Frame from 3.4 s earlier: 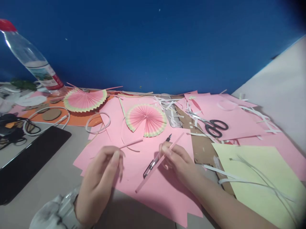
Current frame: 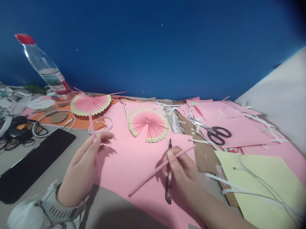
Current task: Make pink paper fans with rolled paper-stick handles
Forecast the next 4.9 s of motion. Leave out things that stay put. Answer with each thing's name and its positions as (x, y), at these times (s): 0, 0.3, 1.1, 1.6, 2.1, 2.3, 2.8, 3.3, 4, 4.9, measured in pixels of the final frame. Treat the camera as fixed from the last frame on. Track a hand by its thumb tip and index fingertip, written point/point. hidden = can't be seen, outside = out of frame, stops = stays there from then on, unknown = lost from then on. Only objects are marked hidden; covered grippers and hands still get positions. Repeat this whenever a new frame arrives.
pink paper stick: (129, 160) (136, 169) (126, 161) (126, 160) (126, 160) (127, 160) (128, 160) (129, 162) (127, 164) (135, 177)
pink paper stick: (163, 166) (161, 161) (141, 149) (141, 149) (140, 149) (141, 150) (141, 151) (142, 154) (138, 162) (143, 181)
black and clear pen: (169, 172) (169, 172) (166, 169) (168, 173) (168, 173) (168, 173) (176, 171) (177, 170) (175, 168) (175, 168)
right hand: (169, 151)/(167, 164) (162, 157)/(159, 160) (168, 158)/(181, 169) (180, 149)/(192, 161) (237, 122)/(227, 120) (172, 152)/(183, 162) (172, 161)/(185, 171) (176, 159)/(184, 169) (201, 138)/(199, 134) (174, 166)/(165, 145)

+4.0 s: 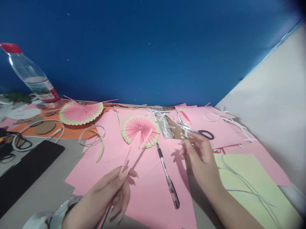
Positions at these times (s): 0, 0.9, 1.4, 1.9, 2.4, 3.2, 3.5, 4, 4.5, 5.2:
pink paper stick: (120, 173) (129, 186) (129, 187) (139, 201) (140, 205) (132, 206) (135, 207) (138, 210) stops
pink paper stick: (131, 170) (136, 189) (130, 196) (143, 202) (142, 206) (143, 207) (142, 208) stops
left hand: (129, 167)/(136, 179) (136, 181)/(143, 206) (136, 179)/(143, 200) unknown
right hand: (188, 142)/(186, 138) (166, 170)/(156, 150) (155, 191)/(144, 162) (150, 186)/(156, 202) (149, 181)/(158, 198) (149, 180)/(157, 198) (149, 184)/(157, 195) (148, 186)/(157, 199) (148, 184)/(156, 195) (147, 186)/(156, 196)

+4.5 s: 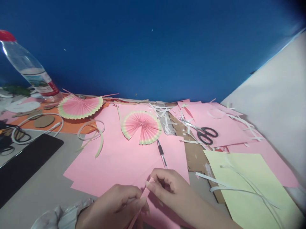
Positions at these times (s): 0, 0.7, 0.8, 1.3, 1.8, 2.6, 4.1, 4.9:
pink paper stick: (139, 205) (139, 205) (139, 204) (147, 196) (154, 176) (149, 171) (131, 165) (133, 163)
pink paper stick: (140, 205) (140, 206) (140, 205) (147, 197) (154, 177) (150, 171) (132, 165) (133, 163)
left hand: (150, 191)/(142, 220) (146, 195)/(139, 224) (146, 197)/(139, 226) (146, 200)/(138, 226) (142, 185)/(135, 204) (136, 173)/(129, 186) (122, 166)/(115, 170) (144, 196)/(142, 161)
right hand: (147, 181)/(155, 192) (147, 183)/(155, 193) (147, 184)/(156, 193) (160, 168)/(171, 180) (178, 146)/(187, 160) (171, 148)/(178, 159) (151, 174)/(148, 154) (152, 185)/(146, 157)

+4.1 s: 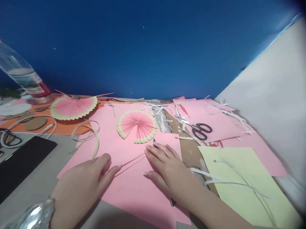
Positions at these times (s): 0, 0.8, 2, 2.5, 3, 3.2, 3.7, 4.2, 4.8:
left hand: (117, 166)/(111, 170) (140, 194)/(138, 160) (139, 193)/(138, 158) (137, 191)/(138, 159) stops
right hand: (147, 172)/(144, 153) (148, 183)/(142, 155) (154, 179)/(148, 155) (155, 176)/(151, 156) (154, 176)/(149, 155) (151, 177)/(146, 154) stops

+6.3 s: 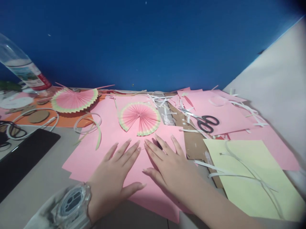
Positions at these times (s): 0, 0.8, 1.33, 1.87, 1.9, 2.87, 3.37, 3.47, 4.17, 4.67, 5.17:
left hand: (142, 184)/(143, 149) (133, 185)/(135, 153) (120, 191)/(127, 158) (104, 200)/(114, 164) (104, 200)/(114, 164) unknown
right hand: (144, 167)/(144, 144) (146, 165)/(145, 144) (146, 165)/(145, 145) (146, 166)/(145, 146) (146, 167)/(145, 146) (146, 168)/(145, 146) (144, 166)/(145, 145) (145, 165)/(145, 145) (148, 160)/(149, 142) (150, 160)/(149, 141) (140, 170)/(139, 151)

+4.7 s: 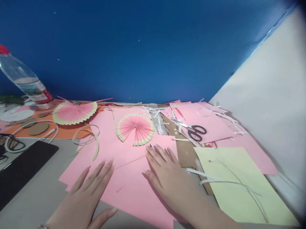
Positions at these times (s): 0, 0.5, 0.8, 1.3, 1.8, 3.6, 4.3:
black and clear pen: (164, 173) (164, 173) (164, 173) (164, 173) (169, 170) (171, 168) (171, 168)
thin white tape roll: (86, 134) (86, 134) (86, 134) (86, 134) (86, 134) hidden (148, 192)
right hand: (146, 169)/(145, 151) (136, 180)/(135, 160) (140, 175)/(138, 158) (144, 172)/(141, 158) (149, 168)/(148, 155) (141, 174)/(138, 154) (156, 165)/(148, 171)

